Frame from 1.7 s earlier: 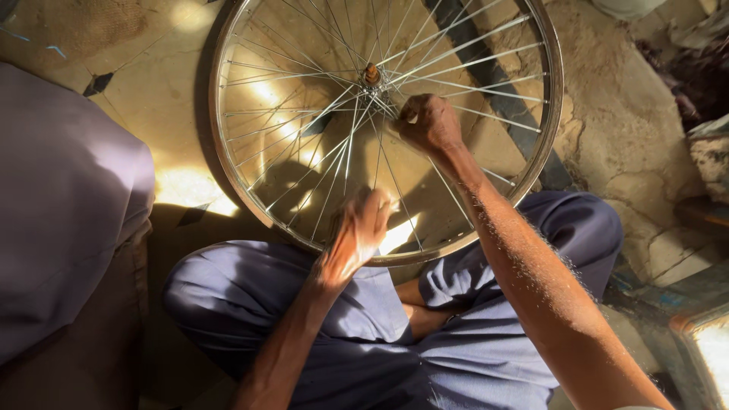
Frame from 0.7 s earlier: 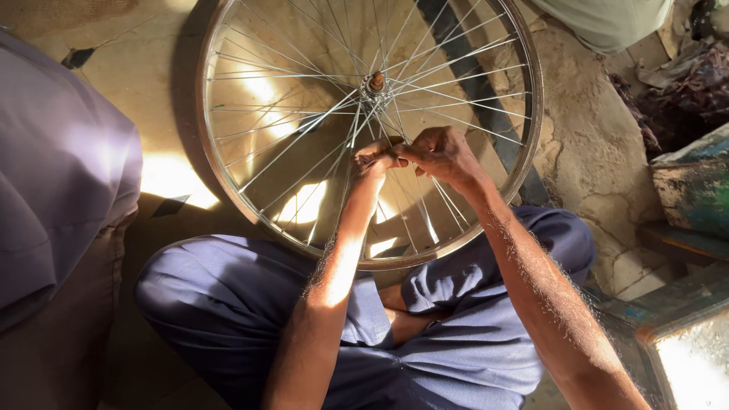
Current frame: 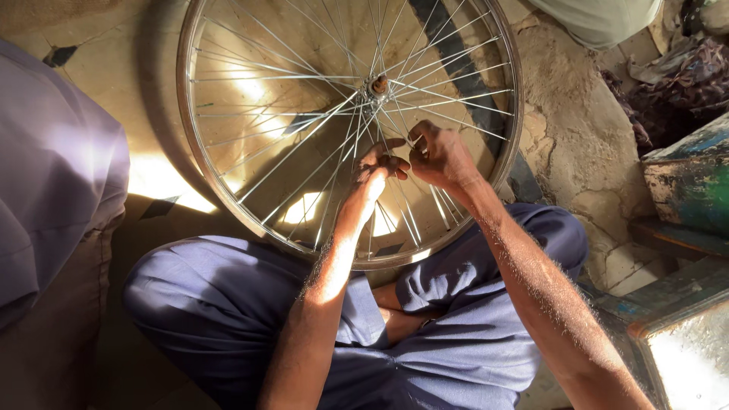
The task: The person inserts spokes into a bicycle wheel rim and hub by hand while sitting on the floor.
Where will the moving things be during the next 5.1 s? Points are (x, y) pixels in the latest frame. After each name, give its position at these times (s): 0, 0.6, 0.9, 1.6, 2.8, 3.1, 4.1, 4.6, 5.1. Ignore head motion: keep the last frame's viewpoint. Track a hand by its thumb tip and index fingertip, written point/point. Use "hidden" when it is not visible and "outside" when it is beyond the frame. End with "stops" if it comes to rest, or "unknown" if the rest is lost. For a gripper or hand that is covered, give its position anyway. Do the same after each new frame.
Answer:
spoked metal bicycle wheel: (367, 93) (374, 95) (368, 97) (365, 90) (361, 105) (360, 99) (353, 100) (350, 101) (351, 91)
left hand: (388, 170)/(402, 144) (388, 164)/(396, 154) (385, 166)/(391, 160) (404, 161)/(406, 157) (404, 171)/(405, 174) (404, 170)/(398, 173) (381, 201)/(379, 185) (375, 216)/(376, 201) (373, 237)/(380, 229)
right hand: (420, 153)/(417, 140) (483, 155)/(478, 168) (471, 147)/(477, 131) (414, 117)/(414, 114) (540, 87)/(523, 110) (417, 215)/(415, 203) (389, 206)/(384, 199) (419, 174)/(440, 138) (387, 191)/(388, 191)

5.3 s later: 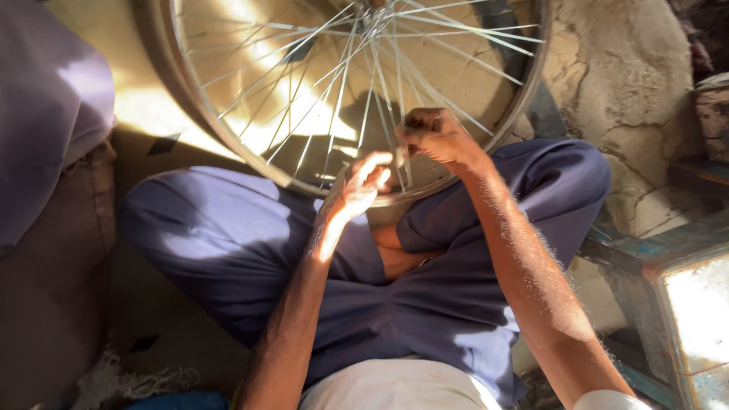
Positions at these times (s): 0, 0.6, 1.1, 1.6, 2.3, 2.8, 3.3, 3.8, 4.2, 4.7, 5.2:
spoked metal bicycle wheel: (367, 16) (369, 12) (370, 19) (369, 19) (366, 29) (377, 15) (370, 26) (371, 29) (358, 67) (361, 57) (366, 53)
left hand: (387, 173)/(390, 162) (392, 171)/(394, 167) (389, 160)/(393, 159) (395, 174)/(387, 179) (364, 169)/(365, 160) (399, 149)/(388, 136) (369, 166)/(363, 171) (371, 170)/(363, 175) (376, 166)/(367, 159) (382, 160)/(378, 156) (386, 169)/(384, 173)
right hand: (395, 129)/(399, 137) (385, 141)/(394, 131) (406, 135)/(403, 132) (379, 160)/(379, 146) (403, 157)/(407, 156) (400, 171)/(396, 169) (413, 176)/(408, 173) (401, 189)/(394, 187) (391, 200)/(395, 198) stops

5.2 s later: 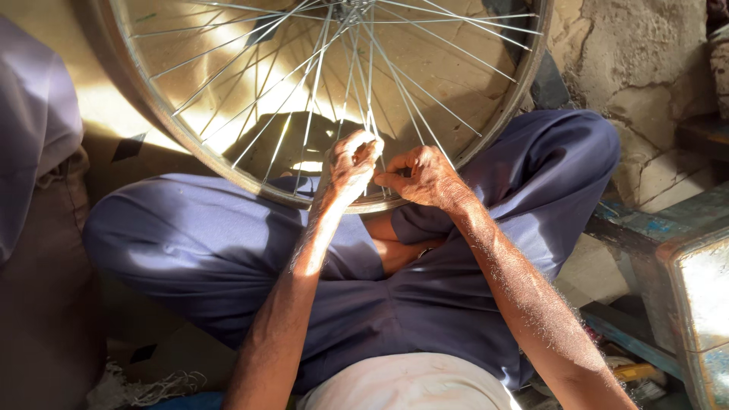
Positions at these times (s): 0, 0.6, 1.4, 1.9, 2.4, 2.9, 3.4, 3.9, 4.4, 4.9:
spoked metal bicycle wheel: (346, 9) outside (330, 29) (330, 47) (318, 39) (319, 38) outside outside outside outside
left hand: (379, 146)/(378, 150) (367, 149)/(368, 156) (367, 135)/(365, 142) (388, 130)/(390, 131) (392, 122)/(393, 128) (387, 131)/(391, 137) (401, 133)/(406, 132) (411, 129)/(406, 136) (227, 101)/(238, 81) (137, 46)/(155, 30)
right hand: (382, 184)/(390, 179) (394, 10)/outside (391, 117)/(404, 101) (429, 79)/(423, 81) (404, 129)/(403, 120) (422, 136)/(419, 130) (435, 127)/(432, 115) (417, 82)/(406, 86) (417, 73)/(418, 100) (443, 86)/(447, 103)

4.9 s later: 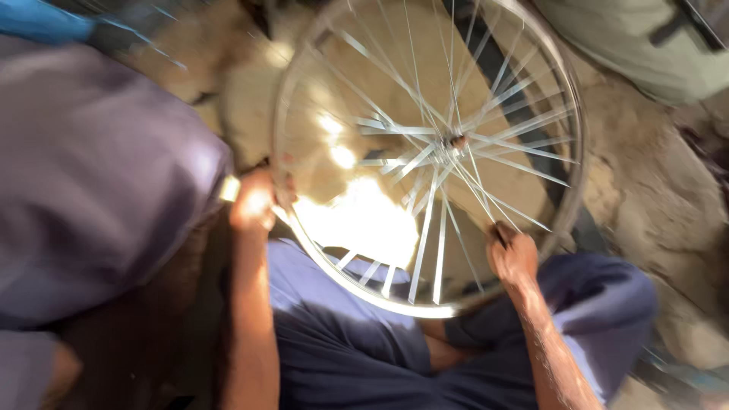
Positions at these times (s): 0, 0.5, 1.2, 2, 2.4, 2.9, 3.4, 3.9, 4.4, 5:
spoked metal bicycle wheel: (442, 148) (430, 137) (423, 139) (422, 146) (430, 143) (434, 151) (586, 198) (618, 212) (612, 197) (538, 134)
left hand: (276, 168)/(288, 160) (278, 120)/(260, 111) (278, 119)/(271, 114) (265, 105)/(272, 107) (274, 103)/(285, 99) (252, 100)/(272, 105) (573, 101)/(600, 75) outside outside outside/(493, 13)
right hand: (488, 218)/(491, 231) (479, 215)/(488, 227) (484, 205)/(491, 214) (485, 207)/(491, 216) (492, 204)/(496, 216) (492, 215)/(498, 225) (583, 280)/(569, 290) (551, 261)/(540, 253) (553, 253)/(536, 262) (540, 233)/(530, 247)

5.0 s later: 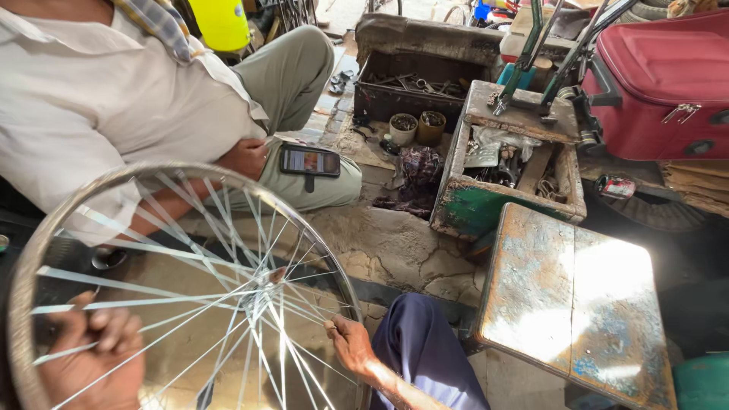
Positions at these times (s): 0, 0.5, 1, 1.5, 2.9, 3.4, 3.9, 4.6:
spoked metal bicycle wheel: (233, 302) (211, 336) (216, 381) (212, 379) (170, 395) outside outside (175, 394)
left hand: (58, 316)/(89, 312) (48, 385)/(59, 380) outside outside outside outside outside outside
right hand: (329, 324)/(337, 336) (317, 335)/(321, 336) (316, 389)/(318, 393) (290, 402)/outside outside outside outside outside

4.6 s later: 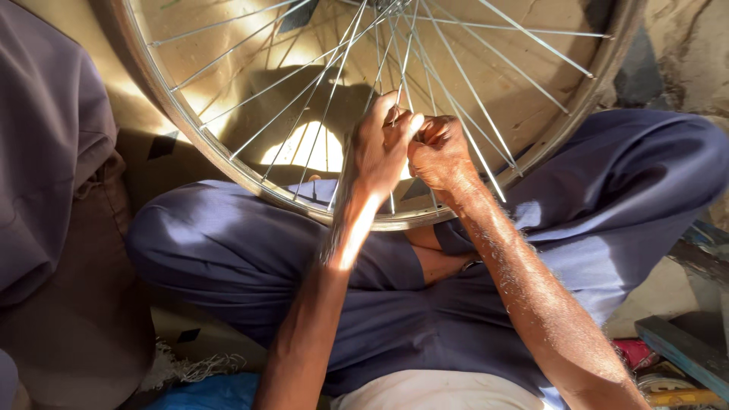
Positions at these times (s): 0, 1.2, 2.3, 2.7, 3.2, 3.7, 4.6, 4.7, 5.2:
spoked metal bicycle wheel: (382, 6) outside outside outside outside outside outside outside outside
left hand: (414, 119)/(397, 98) (399, 113)/(401, 113) (405, 115)/(406, 111) (405, 115)/(406, 110) (400, 111)/(401, 107) (402, 110)/(402, 106) (413, 106)/(422, 112) (415, 107)/(423, 112) (427, 109)/(432, 121)
right hand: (396, 137)/(390, 141) (483, 129)/(490, 122) (460, 146)/(465, 142) (457, 153)/(455, 145) (453, 144)/(457, 140) (444, 167)/(465, 88) (447, 170)/(451, 129) (446, 170)/(451, 135) (439, 149)/(439, 148)

